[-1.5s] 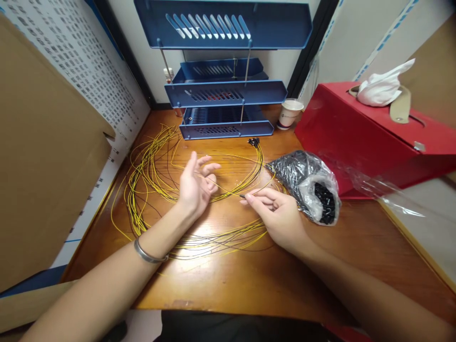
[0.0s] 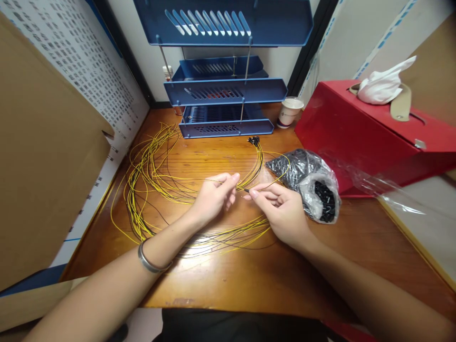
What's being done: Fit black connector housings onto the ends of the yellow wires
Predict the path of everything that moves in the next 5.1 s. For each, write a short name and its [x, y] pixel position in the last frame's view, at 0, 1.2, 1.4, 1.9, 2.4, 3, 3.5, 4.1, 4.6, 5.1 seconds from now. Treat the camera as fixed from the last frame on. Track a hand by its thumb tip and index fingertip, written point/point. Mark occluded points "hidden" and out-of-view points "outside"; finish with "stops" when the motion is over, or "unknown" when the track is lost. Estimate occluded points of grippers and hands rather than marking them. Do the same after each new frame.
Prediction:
black connector housing: [247, 191] [256, 189] [253, 192] [254, 191] [254, 190] [256, 188] [257, 188] stops
yellow and black wire pair: [237, 188] [237, 184] [222, 187] [237, 188] [222, 183] [224, 183] [224, 181] [222, 179] [222, 180] [200, 173]
left hand: [245, 174]/[233, 194] [237, 167]/[230, 191] [251, 181]/[240, 204] [241, 170]/[233, 195] [250, 185]/[245, 197] [252, 189]/[251, 190] [253, 187]/[249, 190] [243, 183]/[240, 188] [248, 185]/[243, 190] [229, 166]/[224, 181]
right hand: [249, 192]/[249, 194] [250, 192]/[252, 190] [247, 195]/[249, 193] [249, 195]/[250, 192] [250, 195]/[249, 190] [253, 191]/[252, 188] [254, 191]/[252, 187] [255, 190]/[254, 187] stops

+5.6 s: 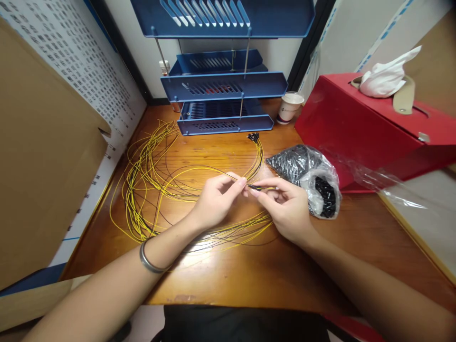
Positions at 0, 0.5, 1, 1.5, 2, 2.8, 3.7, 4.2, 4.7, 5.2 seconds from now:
black connector housing: [254, 187] [257, 186] [256, 186] [257, 186] [248, 178] [251, 180] stops
left hand: [251, 179]/[248, 194] [242, 170]/[239, 185] [251, 181]/[245, 189] [254, 183]/[250, 187] [247, 176]/[243, 179] [253, 180]/[244, 179] [253, 185]/[247, 182] [251, 186]/[250, 185] [248, 188]/[252, 186] [251, 180]/[250, 182]
right hand: [252, 191]/[251, 189] [253, 189]/[253, 187] [253, 190]/[253, 189] [252, 190]/[251, 185] [258, 184]/[257, 181] [257, 183]/[257, 184] [257, 184]/[258, 187] [259, 185]/[258, 188] [258, 185]/[258, 188] [256, 188]/[255, 184]

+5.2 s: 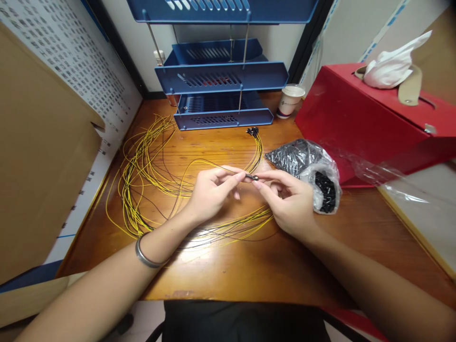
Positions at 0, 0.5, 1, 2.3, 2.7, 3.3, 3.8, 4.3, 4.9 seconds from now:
left hand: [250, 176]/[249, 178] [250, 177]/[247, 181] [253, 177]/[248, 182] [254, 179]/[246, 187] [254, 177]/[244, 184] [253, 186]/[253, 182] stops
right hand: [255, 183]/[253, 179] [254, 182]/[254, 179] [251, 187]/[252, 182] [249, 192]/[255, 185] [252, 183]/[256, 178] [253, 186]/[255, 182] stops

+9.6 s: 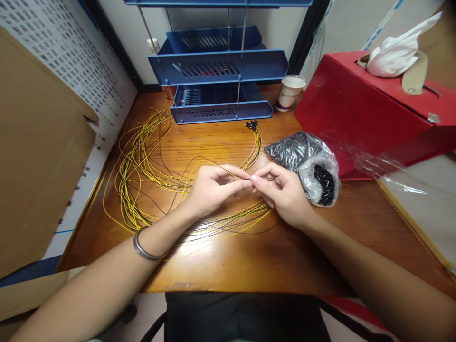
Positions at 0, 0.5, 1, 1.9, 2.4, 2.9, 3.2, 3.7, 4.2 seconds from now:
black connector housing: [252, 178] [253, 177] [254, 170] [297, 116] [316, 135] [284, 128] [257, 122] [252, 123] hidden
yellow and black wire pair: [199, 158] [199, 158] [198, 156] [193, 119] [185, 149] [187, 173] [191, 178] [198, 176] [230, 170]
left hand: [256, 185]/[252, 181] [259, 184]/[252, 181] [249, 169]/[249, 171] [102, 68]/[134, 92] [80, 84]/[87, 97] [137, 133]/[127, 140] [173, 142]/[175, 139] [186, 150]/[183, 146] [226, 174]/[224, 170]
right hand: [246, 181]/[253, 184] [247, 183]/[253, 181] [256, 170]/[258, 171] [297, 108]/[297, 110] [322, 136]/[322, 129] [287, 128]/[284, 127] [259, 122]/[257, 125] [252, 126]/[251, 120] [262, 125]/[254, 117]

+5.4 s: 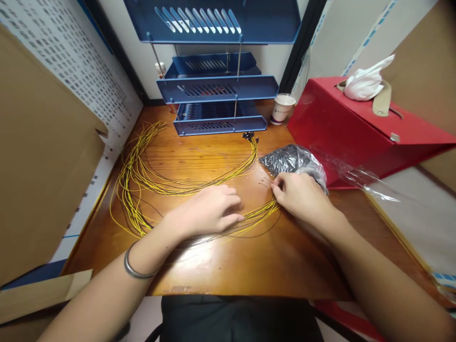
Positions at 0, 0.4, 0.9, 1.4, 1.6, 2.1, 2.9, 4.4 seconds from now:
yellow and black wire pair: hidden hidden hidden hidden [256, 210] [278, 206] [285, 212] [231, 245]
left hand: [243, 216]/[238, 215] [246, 213]/[242, 216] [248, 221]/[243, 216] [243, 212]/[244, 216] [244, 213]/[245, 216] [270, 209]/[273, 211] [279, 212]/[275, 216] [249, 182]/[246, 186]
right hand: [276, 186]/[275, 190] [275, 178]/[275, 182] [278, 178]/[277, 181] [282, 179]/[284, 184] [283, 183]/[283, 187] [287, 197]/[290, 198] [292, 196]/[297, 204] [252, 204]/[256, 205]

